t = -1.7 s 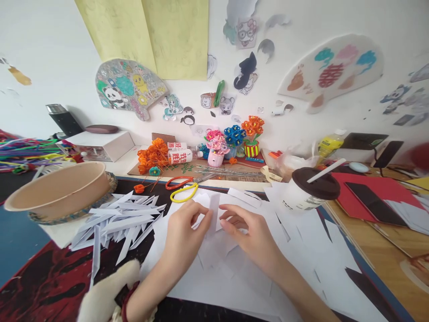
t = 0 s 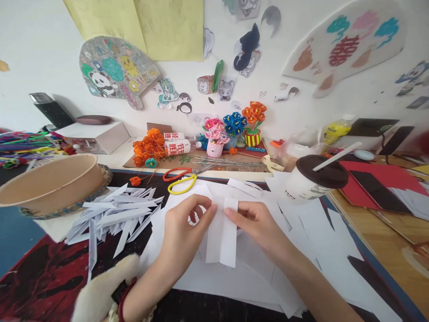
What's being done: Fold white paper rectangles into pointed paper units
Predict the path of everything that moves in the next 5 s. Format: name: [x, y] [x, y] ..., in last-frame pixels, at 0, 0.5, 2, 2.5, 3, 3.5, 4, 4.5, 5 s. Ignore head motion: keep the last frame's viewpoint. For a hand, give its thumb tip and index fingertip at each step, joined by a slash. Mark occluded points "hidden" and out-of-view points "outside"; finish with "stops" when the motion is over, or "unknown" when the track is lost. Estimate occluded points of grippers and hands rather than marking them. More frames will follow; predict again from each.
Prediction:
small white paper rectangle: [222, 233] [226, 235] [231, 237] [235, 241] [236, 239] [237, 237] [239, 237] [240, 237] [228, 210]
left hand: [214, 207]/[213, 212] [210, 214]/[223, 208] [221, 210]/[220, 215] [221, 208]/[218, 216] [220, 208]/[219, 217] [223, 211]/[221, 221] [221, 213]/[216, 231] [222, 212]/[216, 232] [213, 202]/[211, 208]
right hand: [224, 209]/[220, 222] [226, 206]/[229, 225] [221, 220]/[251, 230] [222, 224]/[253, 229] [222, 224]/[252, 230] [223, 222]/[255, 229] [224, 220]/[256, 228] [225, 221]/[247, 235] [230, 210]/[228, 199]

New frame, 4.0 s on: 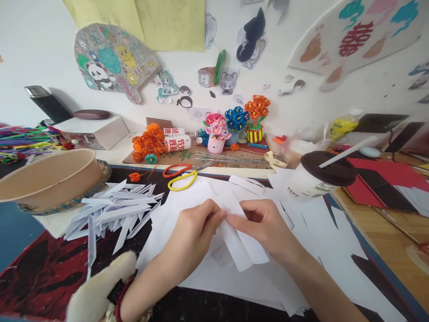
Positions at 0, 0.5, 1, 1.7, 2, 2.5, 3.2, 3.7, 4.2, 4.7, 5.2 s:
small white paper rectangle: [240, 235] [241, 236] [229, 207] [230, 186] [230, 188] [230, 193] [227, 188] [226, 188] [229, 191] [229, 193] [236, 188]
left hand: [222, 211]/[216, 229] [223, 210]/[216, 230] [214, 199]/[212, 206] [230, 212]/[228, 217] [227, 217]/[227, 214] [212, 214]/[226, 219] [227, 208]/[218, 220] [221, 205]/[215, 224] [223, 205]/[218, 224] [219, 203]/[218, 224] [228, 212]/[226, 230]
right hand: [225, 218]/[258, 227] [226, 220]/[248, 233] [231, 208]/[229, 196] [230, 202]/[232, 216] [229, 204]/[230, 217] [231, 211]/[242, 224] [226, 211]/[228, 223] [224, 208]/[228, 224] [224, 212]/[223, 217] [225, 215]/[225, 220] [230, 210]/[231, 218]

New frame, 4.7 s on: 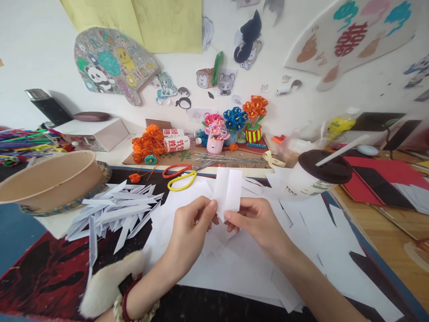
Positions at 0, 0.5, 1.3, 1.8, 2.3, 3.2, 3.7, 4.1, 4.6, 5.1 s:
small white paper rectangle: [227, 192] [234, 187] [233, 190] [233, 205] [224, 221] [232, 226] [226, 225] [227, 225] [230, 224] [231, 227]
left hand: [217, 202]/[217, 222] [227, 210]/[225, 228] [218, 203]/[218, 217] [221, 206]/[219, 217] [213, 206]/[219, 203] [218, 215]/[229, 209] [216, 205]/[216, 212] [217, 204]/[219, 209] [218, 208]/[219, 211] [221, 207]/[222, 212]
right hand: [223, 214]/[224, 218] [228, 208]/[230, 216] [226, 213]/[227, 217] [226, 208]/[230, 216] [224, 206]/[225, 223] [230, 201]/[243, 222] [222, 209]/[234, 224] [221, 213]/[226, 225] [221, 212]/[232, 229] [221, 214]/[230, 230]

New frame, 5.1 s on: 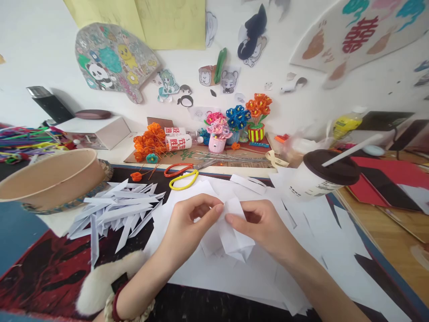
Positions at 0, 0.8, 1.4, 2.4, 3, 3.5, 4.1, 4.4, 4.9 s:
small white paper rectangle: [234, 228] [234, 230] [234, 230] [238, 229] [233, 214] [238, 190] [233, 191] [234, 196] [233, 188]
left hand: [225, 207]/[225, 212] [221, 205]/[222, 216] [223, 205]/[221, 218] [223, 208]/[219, 225] [219, 202]/[214, 208] [228, 208]/[222, 214] [229, 218]/[229, 214] [215, 216]/[234, 221] [227, 211]/[221, 208]
right hand: [224, 214]/[233, 231] [224, 218]/[238, 234] [223, 220]/[240, 233] [228, 222]/[244, 235] [236, 208]/[238, 209] [231, 203]/[228, 212] [233, 205]/[239, 222] [239, 206]/[250, 227] [233, 209]/[233, 220]

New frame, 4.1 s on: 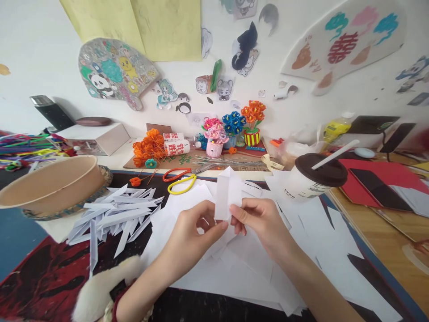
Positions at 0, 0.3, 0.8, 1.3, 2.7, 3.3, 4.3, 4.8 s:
small white paper rectangle: [228, 194] [229, 199] [228, 192] [231, 195] [232, 198] [235, 196] stops
left hand: [225, 220]/[224, 217] [211, 218]/[229, 223] [223, 213]/[217, 211] [221, 210]/[219, 219] [221, 208]/[221, 224] [228, 216]/[227, 236] [231, 217]/[232, 231] [229, 217]/[228, 233]
right hand: [228, 207]/[234, 224] [233, 208]/[245, 229] [227, 212]/[229, 223] [224, 215]/[221, 219] [229, 218]/[229, 224] [232, 216]/[233, 225] stops

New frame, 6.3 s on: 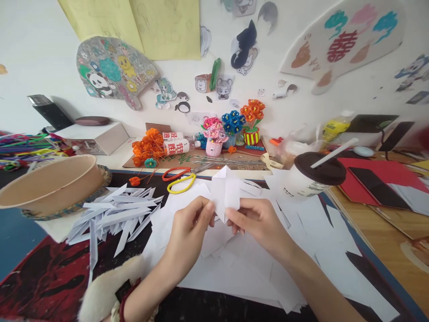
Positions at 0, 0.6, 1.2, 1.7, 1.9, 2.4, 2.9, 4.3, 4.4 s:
small white paper rectangle: [225, 194] [220, 196] [226, 222] [225, 218] stops
left hand: [213, 204]/[212, 224] [213, 204]/[209, 211] [215, 218]/[214, 219] [214, 213]/[217, 213] [215, 211]/[218, 213] [215, 213]/[225, 213] [217, 216]/[221, 218] [203, 227]/[219, 216] [204, 224]/[218, 217]
right hand: [225, 213]/[228, 226] [227, 204]/[224, 215] [236, 221]/[238, 220] [238, 216]/[231, 212] [237, 214]/[234, 216] [245, 211]/[229, 215] [240, 213]/[234, 223] [253, 222]/[230, 218] [255, 221]/[232, 217]

